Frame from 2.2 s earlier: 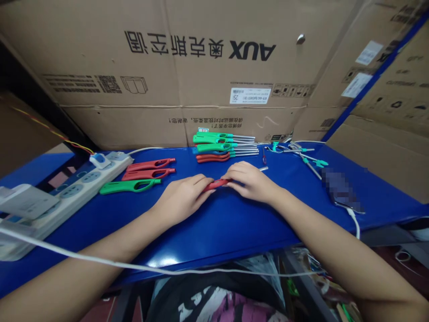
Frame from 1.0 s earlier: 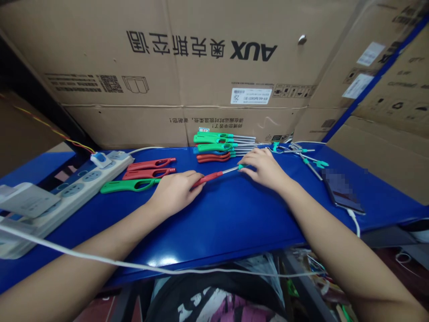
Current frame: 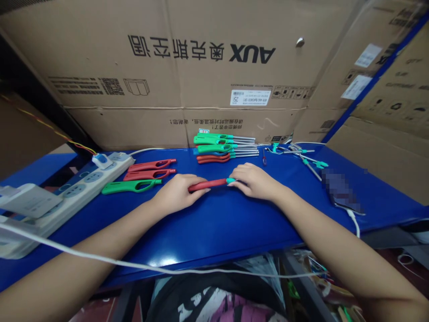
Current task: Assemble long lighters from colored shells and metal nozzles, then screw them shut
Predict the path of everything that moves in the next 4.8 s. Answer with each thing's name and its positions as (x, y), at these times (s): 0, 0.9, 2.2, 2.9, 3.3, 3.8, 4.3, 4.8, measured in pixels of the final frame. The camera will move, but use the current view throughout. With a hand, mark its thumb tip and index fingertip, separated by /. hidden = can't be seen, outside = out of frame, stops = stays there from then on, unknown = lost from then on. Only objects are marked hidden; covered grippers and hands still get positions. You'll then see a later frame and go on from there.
red long lighter with metal nozzle: (213, 183) (217, 188) (231, 192) (236, 199) (226, 203) (227, 203) (232, 189) (231, 190)
teal nozzle collar: (231, 181) (232, 185) (251, 186) (256, 191) (256, 190) (257, 189) hidden hidden
small dark-handled screwdriver: (264, 157) (264, 157) (264, 160) (225, 161) (202, 181) (203, 177) (230, 160) (228, 163)
tiny screw: hidden hidden (180, 185) (180, 185) (180, 185) (182, 183) (208, 173) (208, 179)
left hand: (209, 190)/(211, 186) (205, 194)/(208, 191) (214, 201)/(219, 192) (219, 212)/(228, 199) (219, 213)/(230, 201) (220, 211)/(231, 199) (219, 198)/(219, 185) (211, 182)/(209, 182)
right hand: (229, 185)/(230, 184) (231, 188)/(233, 191) (261, 164)/(261, 161) (226, 154)/(227, 160) (205, 181)/(200, 181) (206, 178)/(202, 177) (237, 143)/(234, 155) (234, 146)/(232, 159)

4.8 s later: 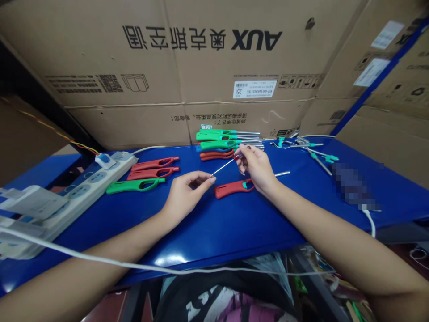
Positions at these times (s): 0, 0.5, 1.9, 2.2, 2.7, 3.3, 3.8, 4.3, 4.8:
red long lighter with metal nozzle: (236, 187) (236, 187) (235, 188) (233, 188) (234, 188) (231, 189) stops
small dark-handled screwdriver: (233, 159) (234, 159) (231, 165) (227, 163) (229, 162) (228, 165) (226, 168) (226, 167) (222, 168)
tiny screw: (212, 176) (213, 178) (220, 186) (220, 187) (219, 186) hidden hidden hidden hidden
left hand: (216, 179)/(213, 180) (215, 181)/(214, 182) (219, 191)/(219, 192) (221, 192)/(220, 191) (219, 189)/(219, 188) (223, 198)/(223, 181) (220, 198)/(225, 188) stops
right hand: (238, 141)/(237, 154) (238, 143)/(238, 155) (226, 163)/(221, 146) (227, 164)/(220, 141) (229, 161)/(224, 139) (221, 170)/(218, 149) (221, 172)/(214, 152) (221, 172)/(215, 152) (220, 170)/(210, 150)

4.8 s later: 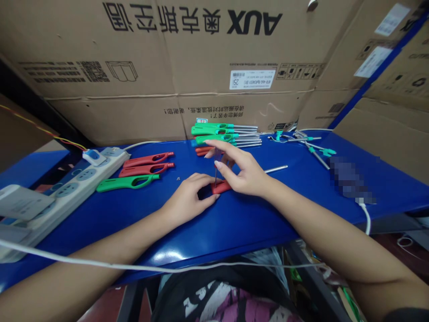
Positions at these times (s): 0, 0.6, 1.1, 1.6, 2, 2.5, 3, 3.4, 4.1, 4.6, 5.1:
small dark-handled screwdriver: (217, 164) (218, 163) (222, 164) (224, 162) (224, 164) (222, 166) (221, 170) (222, 169) (219, 171) (222, 171) (222, 177)
right hand: (216, 166)/(205, 145) (217, 164)/(207, 149) (212, 168)/(207, 153) (214, 165)/(209, 152) (213, 169)/(207, 155) (217, 165)/(207, 155) (215, 171)/(205, 161) (213, 170)/(209, 161) (219, 162)/(202, 159) (218, 164)/(201, 157) (210, 170)/(203, 161)

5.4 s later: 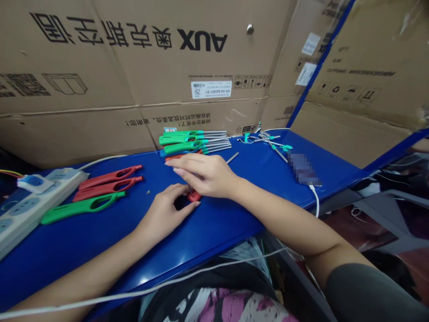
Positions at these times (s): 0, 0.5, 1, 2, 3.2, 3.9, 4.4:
red long lighter with metal nozzle: (196, 195) (197, 194) (203, 181) (190, 164) stops
teal nozzle collar: hidden hidden (220, 168) (210, 157) stops
small dark-handled screwdriver: (188, 183) (189, 182) (232, 130) (245, 140) hidden hidden hidden
red lighter shell half: (112, 176) (112, 176) (112, 176) (112, 176) (117, 173) (118, 172) (99, 155)
left hand: (197, 201)/(197, 194) (198, 201)/(196, 194) (190, 196)/(192, 186) (181, 172)/(177, 165) (124, 169)/(119, 172) (127, 172)/(124, 176) (113, 156)/(111, 161)
right hand: (177, 173)/(166, 168) (174, 178)/(172, 175) (215, 129)/(212, 123) (245, 143)/(240, 142) (238, 140)/(236, 138) (231, 139)/(227, 137) (225, 141)/(221, 139)

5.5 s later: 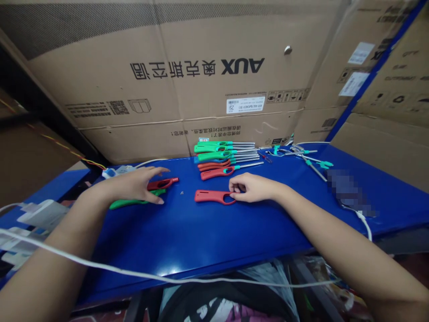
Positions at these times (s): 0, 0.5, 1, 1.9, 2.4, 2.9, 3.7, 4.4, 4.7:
red lighter shell half: (214, 197) (217, 195) (218, 194) (217, 193) (217, 191) (220, 190) (224, 188) (211, 190) (211, 190)
red lighter shell half: hidden hidden hidden hidden hidden (225, 198) (229, 207) (225, 204) (224, 203)
red lighter shell: (158, 185) (160, 177) (163, 172) stops
green lighter shell: (135, 200) (141, 190) (147, 183) (144, 185) stops
left hand: (162, 201)/(169, 174) (159, 191)/(163, 174) (162, 186)/(165, 171) (210, 199)/(211, 189) (212, 199)/(210, 185) (208, 198)/(210, 183) (222, 219)/(222, 204) (215, 210)/(215, 206) (214, 209)/(214, 205)
right hand: (234, 197)/(235, 195) (235, 196)/(237, 194) (237, 195)/(239, 194) (233, 201)/(239, 194) (232, 199)/(239, 193) (234, 185)/(241, 189) (243, 169)/(243, 169) (292, 159)/(289, 151) (292, 159)/(289, 155)

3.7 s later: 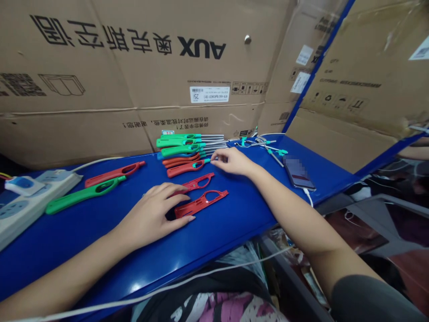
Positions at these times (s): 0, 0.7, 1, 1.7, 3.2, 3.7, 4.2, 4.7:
red lighter shell half: (191, 185) (177, 188) stops
red lighter shell half: (199, 204) (194, 202) (194, 201) (190, 200) (183, 202) stops
white wire and tube assembly: hidden hidden hidden (254, 137) (189, 175) (186, 185) (187, 188) (190, 188)
left hand: (192, 218)/(192, 201) (184, 210)/(184, 205) (183, 209)/(184, 204) (181, 208)/(180, 204) (173, 187)/(174, 171) (177, 189)/(179, 183) (174, 189)/(176, 182) (178, 191)/(179, 187)
right hand: (212, 163)/(212, 163) (257, 150)/(255, 143) (257, 150)/(255, 147) (259, 140)/(255, 137) (204, 178)/(202, 173) (203, 184)/(199, 182) (203, 187)/(199, 180) (206, 180)/(205, 182)

